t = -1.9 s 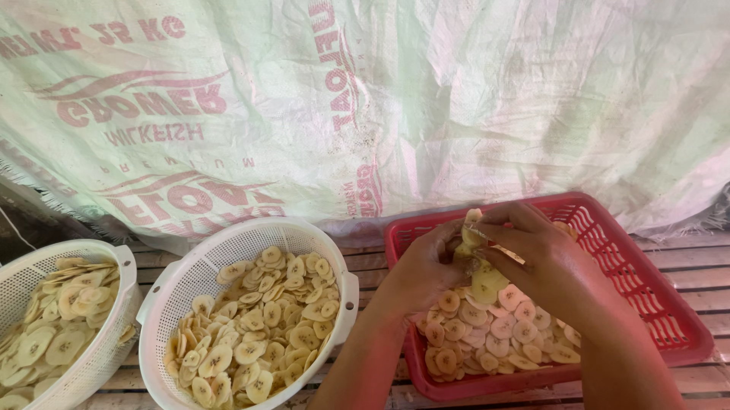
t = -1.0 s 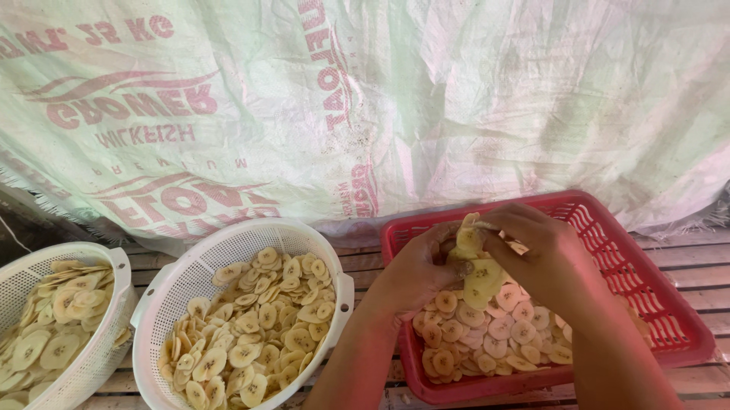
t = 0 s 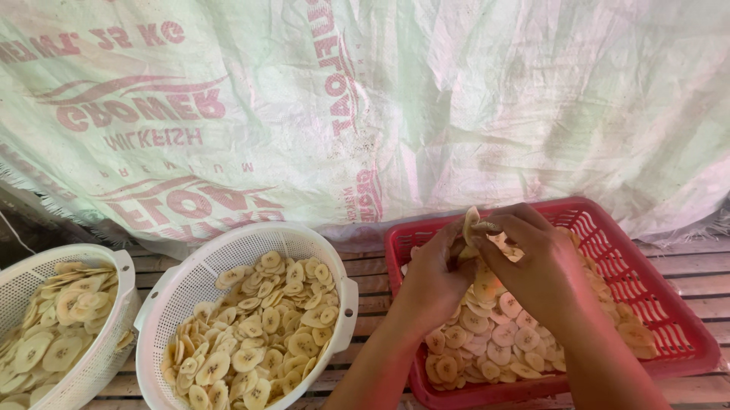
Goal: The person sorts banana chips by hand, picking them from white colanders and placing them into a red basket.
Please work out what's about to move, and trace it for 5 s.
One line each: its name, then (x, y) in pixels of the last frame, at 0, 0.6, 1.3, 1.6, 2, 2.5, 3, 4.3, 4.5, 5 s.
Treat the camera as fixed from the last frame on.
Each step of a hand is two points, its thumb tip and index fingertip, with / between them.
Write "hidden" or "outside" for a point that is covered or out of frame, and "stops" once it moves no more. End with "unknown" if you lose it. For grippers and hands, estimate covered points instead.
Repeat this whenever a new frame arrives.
clump of banana slices: (472, 239) (469, 238) (477, 253) (479, 253) (466, 250) (467, 253) (472, 254) (468, 253) (474, 253) (476, 250)
left hand: (476, 264)/(480, 220) (472, 265)/(475, 223) (477, 253)/(482, 225) (470, 245)/(481, 224) (452, 242)/(467, 223) (465, 246)/(474, 241) (467, 251)/(475, 245) (465, 252)/(477, 244) stops
right hand: (480, 243)/(483, 219) (480, 246)/(483, 219) (488, 237)/(485, 210) (495, 229)/(495, 214) (541, 214)/(539, 198) (482, 251)/(473, 233) (490, 244)/(484, 223) (522, 216)/(518, 199) (492, 234)/(490, 220) (493, 233)/(496, 224)

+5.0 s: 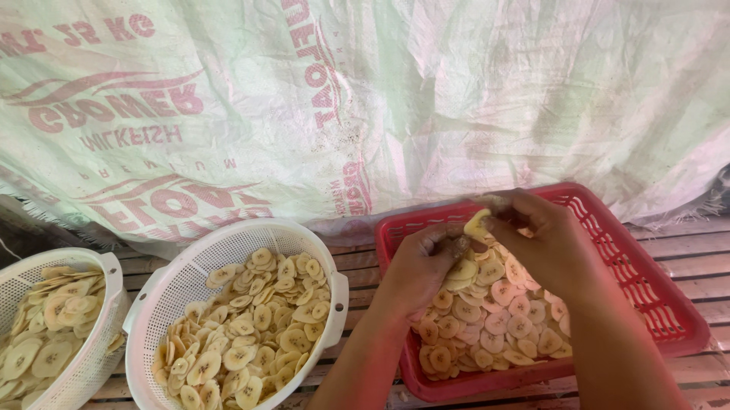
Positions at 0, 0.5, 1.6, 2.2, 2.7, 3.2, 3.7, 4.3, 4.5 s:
clump of banana slices: (472, 241) (440, 230) (456, 240) (445, 229) (456, 227) (457, 233) (457, 235) (456, 235) (456, 242)
left hand: (463, 242)/(476, 232) (424, 223)/(432, 205) (453, 235)/(460, 217) (434, 227)/(445, 210) (446, 233)/(448, 217) (456, 236)/(455, 216) (457, 236)/(452, 219) (447, 243)/(450, 202) (462, 255)/(462, 208)
right hand: (489, 224)/(492, 215) (532, 199)/(530, 189) (475, 232)/(469, 219) (467, 251)/(455, 226) (539, 193)/(534, 182) (499, 225)/(499, 215) (497, 220)/(493, 200) (489, 228)/(483, 207) (469, 248)/(461, 224)

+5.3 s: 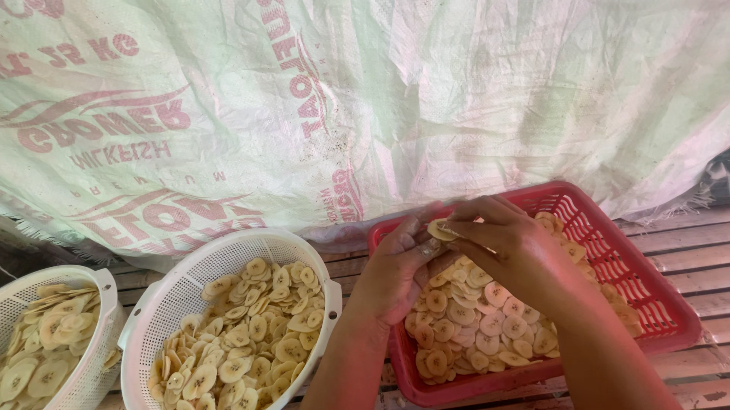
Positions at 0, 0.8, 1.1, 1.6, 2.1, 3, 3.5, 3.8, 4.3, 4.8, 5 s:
clump of banana slices: (441, 231) (460, 237) (459, 235) (448, 236) hidden hidden hidden hidden hidden hidden hidden
small stack of banana slices: hidden hidden hidden hidden hidden hidden (269, 257) (432, 255) (440, 243) (441, 237) (441, 238)
left hand: (435, 237)/(445, 207) (450, 243)/(453, 212) (446, 235)/(448, 210) (441, 237)/(439, 227) (401, 240)/(399, 212) (255, 296)/(268, 277) (268, 257)/(274, 244) (424, 258)/(432, 241) (430, 241)/(444, 226) (438, 239)/(446, 223) (439, 237)/(447, 223)
right hand: (456, 245)/(442, 224) (479, 217)/(473, 210) (489, 214)/(484, 198) (514, 200)/(516, 191) (514, 193)/(510, 187) (510, 202)/(508, 192) (491, 217)/(485, 211) (457, 260)/(452, 216) (469, 237)/(459, 224) (474, 233)/(475, 218) (479, 225)/(477, 216)

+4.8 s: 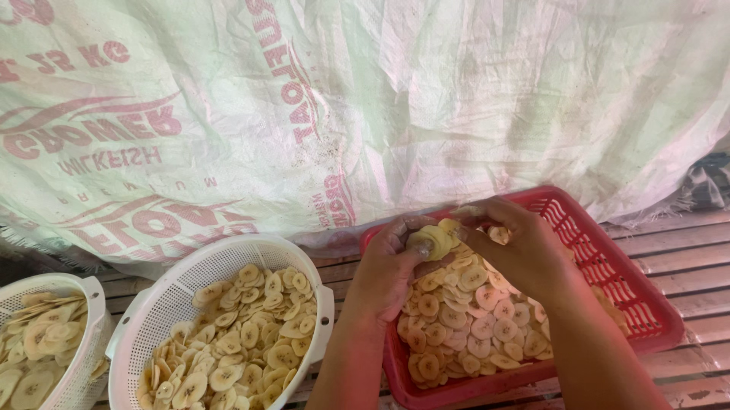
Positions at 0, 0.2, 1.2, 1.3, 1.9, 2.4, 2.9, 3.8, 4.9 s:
small stack of banana slices: (432, 240) (432, 241) (440, 233) (438, 231) (441, 234) (445, 225) (444, 231) (450, 220) (425, 226)
left hand: (429, 242)/(437, 227) (430, 241)/(438, 226) (428, 234)/(439, 213) (426, 236)/(436, 213) (448, 246)/(452, 206) (438, 239)/(444, 205) (451, 241)/(457, 209) (443, 233)/(447, 209) (424, 235)/(425, 216)
right hand: (465, 236)/(465, 221) (470, 228)/(467, 219) (460, 228)/(451, 215) (485, 209)/(477, 198) (451, 228)/(464, 215) (476, 218)/(476, 210) (454, 231)/(472, 214) (473, 223)/(477, 212) (462, 229)/(457, 204)

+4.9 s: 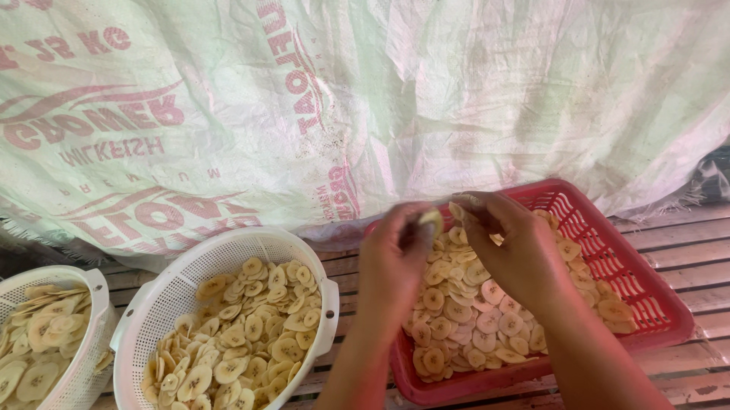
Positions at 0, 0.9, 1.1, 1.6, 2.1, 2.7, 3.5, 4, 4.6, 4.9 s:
small stack of banana slices: (431, 222) (403, 219) (406, 221) (442, 221) (447, 222) (429, 235) hidden hidden hidden hidden
left hand: (431, 231)/(432, 212) (395, 230)/(402, 202) (396, 229)/(402, 202) (437, 238)/(435, 209) (429, 236)/(435, 216) (413, 239)/(416, 233) (410, 271)/(421, 245) (246, 288)/(262, 258) (271, 292)/(263, 264) (260, 274)/(263, 263)
right hand: (470, 226)/(464, 201) (466, 234)/(455, 230) (442, 255)/(438, 231) (459, 238)/(458, 207) (469, 227)/(459, 207) (459, 240)/(450, 221) (501, 219)/(494, 207) (503, 219)/(495, 203) (497, 224)/(488, 212) (496, 223)/(488, 214)

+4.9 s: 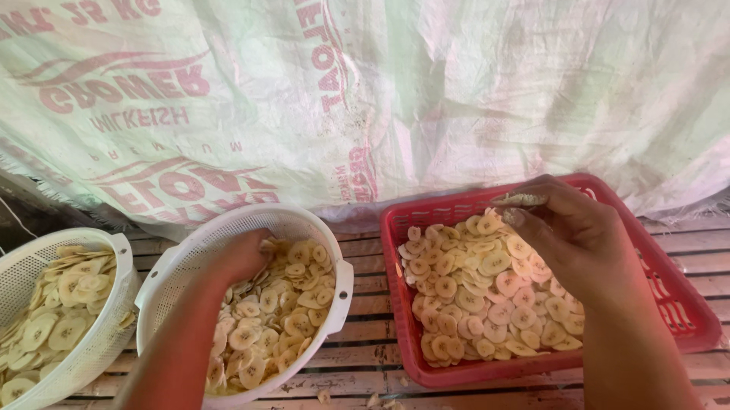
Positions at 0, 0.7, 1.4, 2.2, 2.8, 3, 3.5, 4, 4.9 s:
handful of banana slices: (269, 245) (406, 229) (427, 229) (440, 230) (406, 218) (419, 221) (429, 216) (434, 214) (419, 211)
left hand: (271, 253)/(274, 243) (392, 229)/(402, 210) (417, 221)/(429, 207) (443, 232)/(445, 210) (405, 216)/(407, 199) (416, 225)/(420, 204) (431, 218)/(432, 200) (438, 221)/(430, 196) (430, 221)/(416, 188)
right hand: (513, 216)/(505, 205) (462, 240)/(452, 213) (454, 242)/(456, 231) (465, 239)/(475, 210) (454, 241)/(466, 226) (445, 243)/(459, 227) (465, 226)/(468, 203) (477, 230)/(471, 207) (494, 222)/(484, 202)

